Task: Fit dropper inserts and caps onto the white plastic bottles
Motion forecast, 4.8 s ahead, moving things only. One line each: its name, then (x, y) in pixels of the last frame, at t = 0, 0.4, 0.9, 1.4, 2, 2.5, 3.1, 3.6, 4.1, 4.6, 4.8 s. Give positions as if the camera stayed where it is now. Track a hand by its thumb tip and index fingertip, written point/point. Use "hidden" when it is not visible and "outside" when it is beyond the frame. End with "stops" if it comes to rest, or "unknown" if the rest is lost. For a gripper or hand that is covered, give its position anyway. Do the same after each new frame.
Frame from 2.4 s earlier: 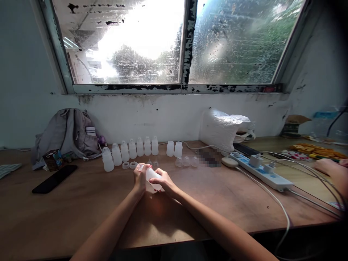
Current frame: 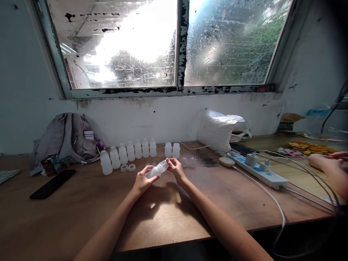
white plastic bottle: (156, 172) (158, 174) (157, 168) (153, 161) (160, 149) stops
white collar with clear teat: (163, 166) (165, 168) (164, 161) (158, 153) hidden hidden hidden hidden hidden hidden hidden
clear plastic cap: (166, 165) (168, 167) (166, 159) (160, 149) (160, 140) stops
white screw collar ring: (132, 167) (132, 167) (132, 167) (132, 167) (132, 167) (134, 167) (138, 167) (144, 166) (155, 168) stops
left hand: (158, 177)/(156, 169) (160, 179)/(158, 170) (158, 172)/(157, 162) (152, 166)/(151, 155) (133, 168)/(136, 163) (133, 168)/(136, 166) (141, 168)/(141, 166) (149, 163)/(148, 164) (154, 163)/(157, 164) (152, 163)/(155, 161) (151, 163)/(155, 161)
right hand: (168, 160)/(167, 162) (169, 162)/(165, 165) (169, 155)/(165, 158) (160, 145)/(160, 147) (157, 142)/(158, 139) (158, 141)/(160, 137) (153, 166)/(153, 163) (161, 170)/(159, 163) (160, 173)/(154, 163) (156, 168)/(155, 163) (155, 169)/(155, 165)

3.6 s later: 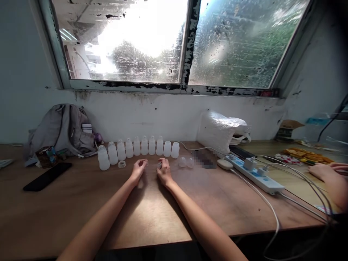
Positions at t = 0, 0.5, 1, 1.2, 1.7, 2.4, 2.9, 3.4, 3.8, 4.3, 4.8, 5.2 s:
white screw collar ring: (142, 164) (154, 166) (154, 166) (153, 167) (155, 169) (159, 168) (159, 168) (155, 168) (155, 166) (153, 168) (148, 162) (149, 163)
clear silicone teat insert: (159, 165) (157, 167) (155, 166) (154, 167) (157, 169) (160, 168) (160, 168) (156, 168) (156, 164) (154, 167) (150, 162) (151, 162)
left hand: (147, 161)/(147, 161) (153, 161)/(155, 163) (151, 161)/(154, 160) (150, 161)/(154, 159) (155, 163)/(157, 164) (159, 167)/(161, 167) (159, 169)/(160, 167) (154, 167)/(155, 166) (153, 168)/(154, 162) (153, 165)/(153, 164) (147, 160)/(148, 161) (148, 160)/(149, 163)
right hand: (160, 168)/(157, 161) (158, 172)/(153, 161) (155, 167)/(154, 161) (153, 167)/(154, 164) (158, 167)/(159, 165) (161, 167)/(163, 166) (162, 167)/(163, 166) (158, 167)/(158, 166) (159, 164)/(157, 163) (155, 168)/(155, 163) (165, 152)/(167, 142) (167, 149)/(168, 144)

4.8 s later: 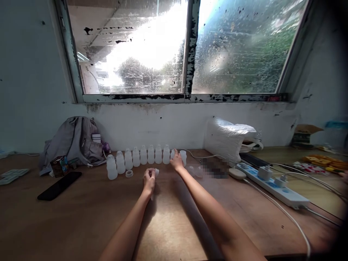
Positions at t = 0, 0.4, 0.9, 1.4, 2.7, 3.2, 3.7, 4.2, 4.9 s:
white plastic bottle: (173, 155) (173, 156) (171, 161) (165, 175) (164, 176) (164, 177) (165, 176) (163, 179) (160, 183)
right hand: (172, 161)/(174, 151) (174, 158)/(174, 153) (173, 158)/(173, 157) (163, 175)/(166, 162) (165, 182)/(164, 169) (166, 182)/(164, 170) (166, 182)/(165, 170) (163, 185)/(162, 172) (158, 189)/(159, 182)

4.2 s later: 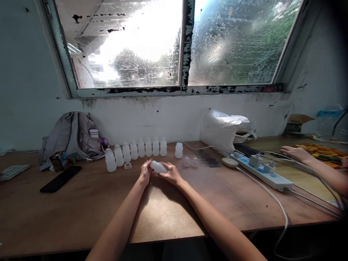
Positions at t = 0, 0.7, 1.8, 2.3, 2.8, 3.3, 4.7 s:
white plastic bottle: (160, 168) (157, 172) (161, 168) (158, 167) (159, 168) (160, 169) (168, 169)
clear plastic cap: (186, 162) (186, 162) (186, 162) (185, 161) (183, 162) (179, 160) (172, 161)
white screw collar ring: (153, 165) (151, 165) (160, 157) (157, 157) (158, 158) (160, 158) (171, 164)
left hand: (152, 159)/(153, 160) (155, 163)/(153, 159) (156, 159)/(159, 161) (159, 161)/(160, 163) (159, 162)/(161, 165) (161, 163)/(162, 165) (173, 176)/(168, 167)
right hand: (160, 174)/(159, 163) (155, 178)/(156, 172) (161, 163)/(157, 166) (180, 162)/(183, 155) (181, 163)/(185, 160) (174, 160)/(178, 159) (175, 156)/(170, 159)

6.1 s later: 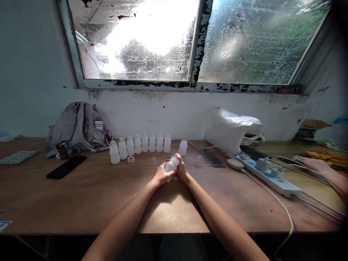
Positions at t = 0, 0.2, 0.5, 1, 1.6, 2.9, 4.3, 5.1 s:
white plastic bottle: (171, 166) (169, 161) (167, 158) (169, 161) (176, 155) (174, 145) stops
clear plastic cap: (176, 159) (172, 151) (168, 148) (170, 153) (177, 147) (176, 138) stops
white screw collar ring: (175, 161) (171, 154) (168, 151) (169, 155) (177, 149) (175, 140) stops
white screw collar ring: (131, 159) (131, 159) (131, 159) (131, 159) (131, 159) hidden (151, 160) (155, 160)
clear silicone teat insert: (154, 159) (154, 159) (154, 159) (154, 159) (154, 159) (154, 159) (163, 160) (158, 162)
left hand: (176, 171)/(173, 163) (172, 168)/(167, 158) (170, 169)/(165, 157) (170, 171)/(169, 163) (162, 166)/(159, 154) (145, 162)/(141, 156) (153, 164)/(151, 158) (154, 166)/(155, 158)
right hand: (177, 155)/(172, 158) (171, 158)/(169, 158) (166, 163)/(169, 154) (167, 166)/(171, 150) (172, 161)/(177, 157) (171, 152)/(173, 152) (163, 162)/(162, 158) (160, 166)/(157, 157)

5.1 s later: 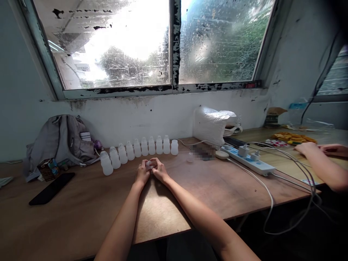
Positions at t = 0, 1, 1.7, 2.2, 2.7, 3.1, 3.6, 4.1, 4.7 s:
left hand: (149, 170)/(149, 162) (152, 170)/(154, 164) (153, 170)/(155, 165) (152, 170)/(156, 163) (150, 167)/(152, 163) (150, 168)/(150, 164) (152, 168)/(152, 165) (152, 169)/(151, 166) (151, 167)/(148, 164)

